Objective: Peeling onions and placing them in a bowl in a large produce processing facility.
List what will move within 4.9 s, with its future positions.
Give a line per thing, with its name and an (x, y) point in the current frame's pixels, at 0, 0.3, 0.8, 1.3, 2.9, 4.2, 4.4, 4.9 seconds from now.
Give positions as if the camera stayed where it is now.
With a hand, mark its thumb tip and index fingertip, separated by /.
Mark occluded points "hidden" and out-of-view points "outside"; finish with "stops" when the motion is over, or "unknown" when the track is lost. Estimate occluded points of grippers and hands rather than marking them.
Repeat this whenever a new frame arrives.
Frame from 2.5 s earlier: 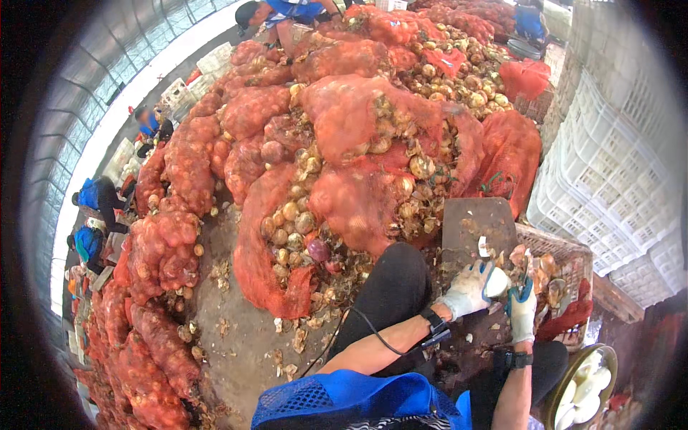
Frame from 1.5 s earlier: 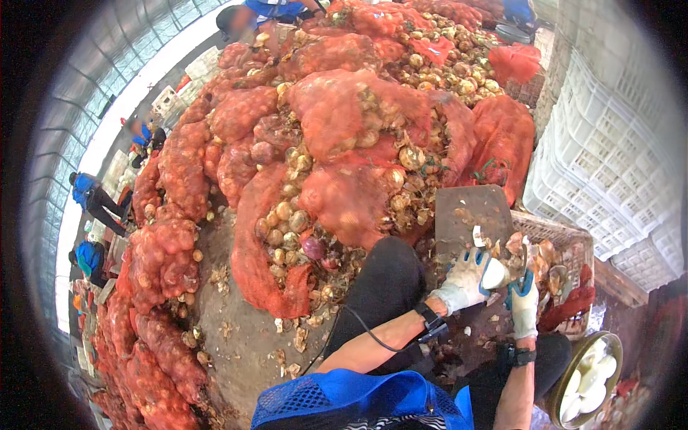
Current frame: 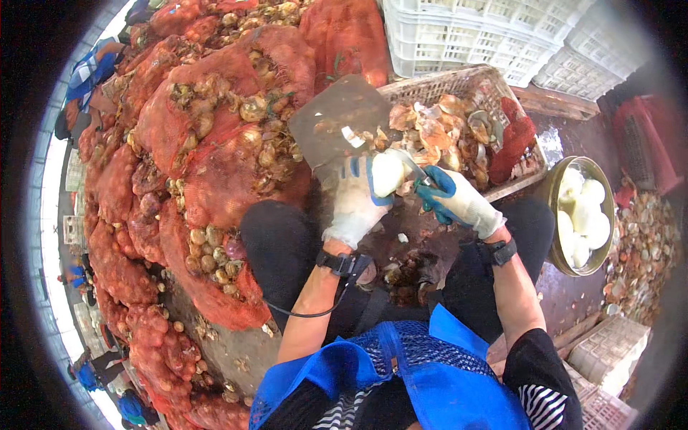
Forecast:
white peeled onion: (388, 172) (392, 174) (381, 171) (388, 163) (368, 157) (382, 160) (382, 162) (378, 170)
small curved knife: (417, 172) (414, 172) (404, 171) (417, 168) (394, 171) (412, 169) (411, 170) (417, 164)
left hand: (388, 196)/(372, 154) (388, 197)/(372, 156) (382, 190)/(365, 156) (389, 184)/(367, 153) (381, 171)/(357, 150) (387, 180)/(360, 144) (385, 185)/(361, 145) (381, 191)/(360, 148)
right hand: (419, 188)/(420, 190) (417, 190)/(418, 192) (410, 194)/(411, 190) (424, 195)/(421, 188) (413, 198)/(408, 172) (416, 192)/(417, 185) (416, 193)/(417, 161) (414, 179)/(411, 152)

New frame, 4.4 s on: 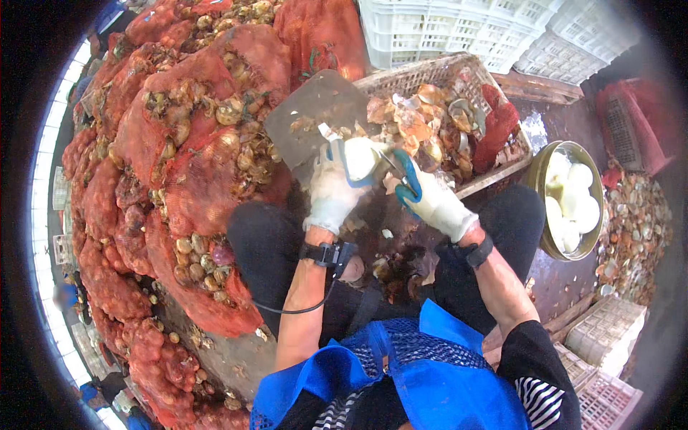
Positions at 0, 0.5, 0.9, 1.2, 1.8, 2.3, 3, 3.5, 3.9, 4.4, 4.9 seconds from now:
white peeled onion: (361, 158) (358, 166) (345, 160) (366, 168) (372, 175) (351, 175) (344, 157) (338, 162) (336, 165) (269, 146) (256, 154)
small curved knife: (391, 164) (396, 159) (411, 130) (391, 142) (388, 145) (383, 141) (378, 140) (372, 138) (370, 134) (397, 110) (388, 101)
white onion peel piece: hidden (376, 139) (395, 112) (367, 123) (367, 123) (367, 123) (367, 123) (367, 123) (367, 123) (367, 123) (437, 105)
left hand: (365, 181)/(338, 143) (362, 188)/(337, 146) (356, 177)/(327, 145) (374, 193)/(351, 148) (366, 197)/(357, 156) (361, 194)/(345, 156) (341, 175)/(317, 130) (311, 163)/(331, 139) (310, 160)/(337, 140) (224, 174)/(268, 117) (217, 176)/(251, 124)
right hand: (398, 187)/(396, 155) (394, 174)/(391, 146) (401, 155)/(409, 140) (383, 162)/(384, 157) (383, 171)/(385, 164) (382, 169)/(385, 159) (383, 159)/(374, 157) (366, 186)/(368, 128) (362, 179)/(364, 129) (387, 142)/(385, 125) (397, 125)/(393, 118)

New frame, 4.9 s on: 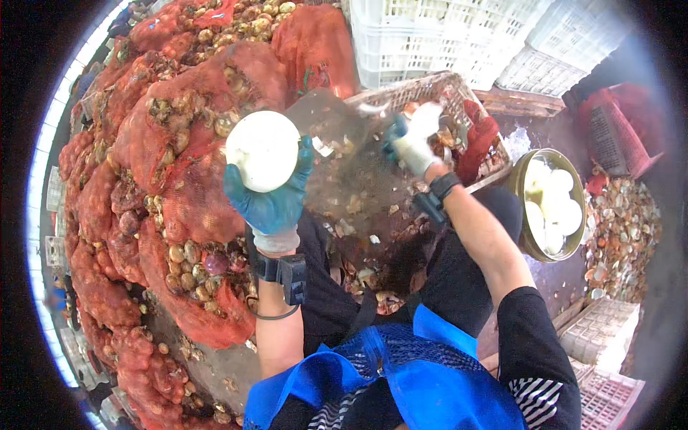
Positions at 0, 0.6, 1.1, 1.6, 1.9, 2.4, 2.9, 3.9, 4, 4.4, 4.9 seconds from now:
white peeled onion: (262, 150) (278, 160) (266, 171) (312, 137) (342, 168) (356, 184) (437, 174) (549, 202) stops
small curved knife: (381, 114) (381, 126) (367, 146) (361, 161) (348, 174) (398, 187) (477, 184) (500, 202) (494, 200) (451, 210) (517, 274)
white onion peel piece: (426, 118) (397, 116) stops
left hand: (225, 168)/(257, 125) (234, 174)/(274, 142) (235, 174)/(258, 163) (283, 143)/(302, 150) (308, 168)/(328, 182) (347, 188)/(353, 191) (431, 184)/(421, 172) (357, 145)/(354, 135) (341, 130)/(338, 122) (301, 93)/(303, 88) (326, 98)/(322, 94)
right hand: (388, 136)/(385, 129) (380, 141)/(373, 132) (366, 158)/(358, 158) (369, 180)/(363, 167) (355, 188)/(352, 181) (393, 200)/(388, 193) (470, 185)/(462, 188) (491, 213)/(486, 209) (484, 210)/(478, 206) (436, 223)/(434, 219) (505, 295)/(504, 297)

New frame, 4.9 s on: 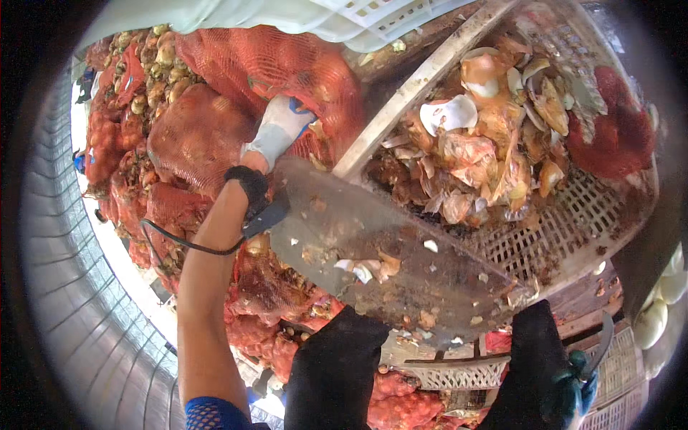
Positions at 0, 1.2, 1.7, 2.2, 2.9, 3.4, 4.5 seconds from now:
small curved knife: (602, 344) (654, 272) (641, 244) (642, 249) (632, 212) (618, 213) (449, 294)
golden-skinned onion: hidden (292, 141) (273, 119) (265, 117) (284, 129) (237, 201) (393, 282)
left hand: (310, 108)/(300, 100) (303, 124)/(280, 85) (288, 125)/(252, 98) (290, 127)/(253, 105) (297, 149)/(277, 105) (257, 216)/(216, 172) (416, 300)/(368, 261)
right hand: (574, 379)/(578, 368) (601, 281)/(604, 262) (614, 288)/(624, 245) (619, 291)/(627, 255) (625, 264)/(629, 231) (605, 260)/(607, 232) (461, 315)/(457, 286)

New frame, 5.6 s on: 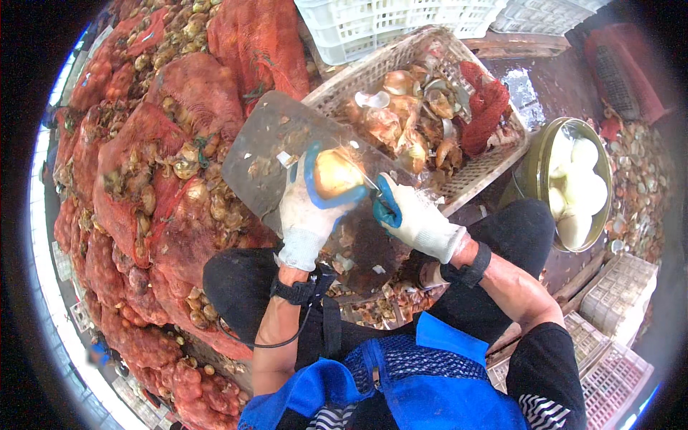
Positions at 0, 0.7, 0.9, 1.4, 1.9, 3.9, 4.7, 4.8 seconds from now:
small curved knife: (369, 181) (363, 176) (367, 172) (367, 173) (384, 161) (352, 190) stops
golden-skinned onion: (338, 173) (339, 170) (341, 168) (338, 169) (345, 191) (320, 184) stops
left hand: (356, 195)/(318, 150) (359, 194)/(321, 148) (355, 192)/(321, 148) (350, 192)/(320, 149) (339, 227)/(347, 172) (336, 203)/(300, 157) (341, 203)/(298, 154) (343, 205)/(305, 156)
right hand: (379, 214)/(378, 178) (376, 210)/(377, 168) (378, 203)/(379, 168) (383, 204)/(381, 170) (391, 194)/(392, 181) (362, 215)/(357, 191) (361, 215)/(360, 182) (361, 217)/(359, 179)

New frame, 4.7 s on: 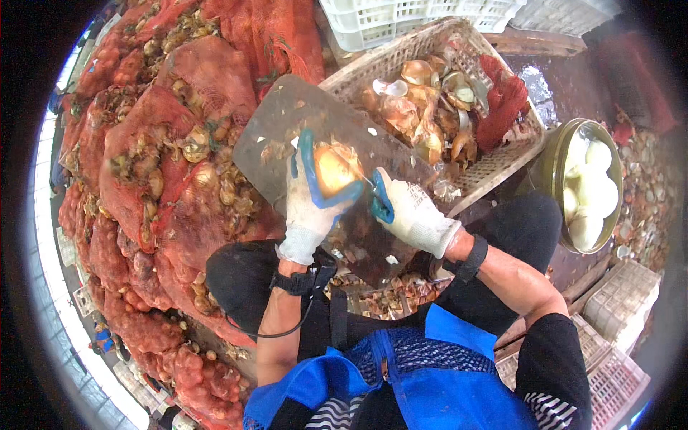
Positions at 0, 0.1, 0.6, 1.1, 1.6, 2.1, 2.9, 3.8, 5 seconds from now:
small curved knife: (365, 178) (364, 174) (363, 176) (367, 178) (379, 180) (370, 183) (360, 215) (365, 190) (374, 176)
golden-skinned onion: (337, 169) (340, 168) (335, 168) (334, 171) (320, 182) (325, 183) (313, 176) (315, 176) (320, 174)
left hand: (357, 191)/(313, 139) (359, 192)/(321, 141) (356, 192)/(317, 136) (352, 190)/(317, 142) (327, 185)/(293, 162) (335, 186)/(310, 160) (303, 169)/(292, 165) (307, 172)/(292, 166) (319, 170)/(303, 162)
right hand: (376, 204)/(377, 170) (375, 206)/(376, 167) (374, 206)/(375, 167) (384, 206)/(383, 174) (388, 213)/(393, 201) (373, 218)/(380, 210) (369, 246)/(373, 235) (370, 228)/(375, 211) (379, 211)/(386, 201)

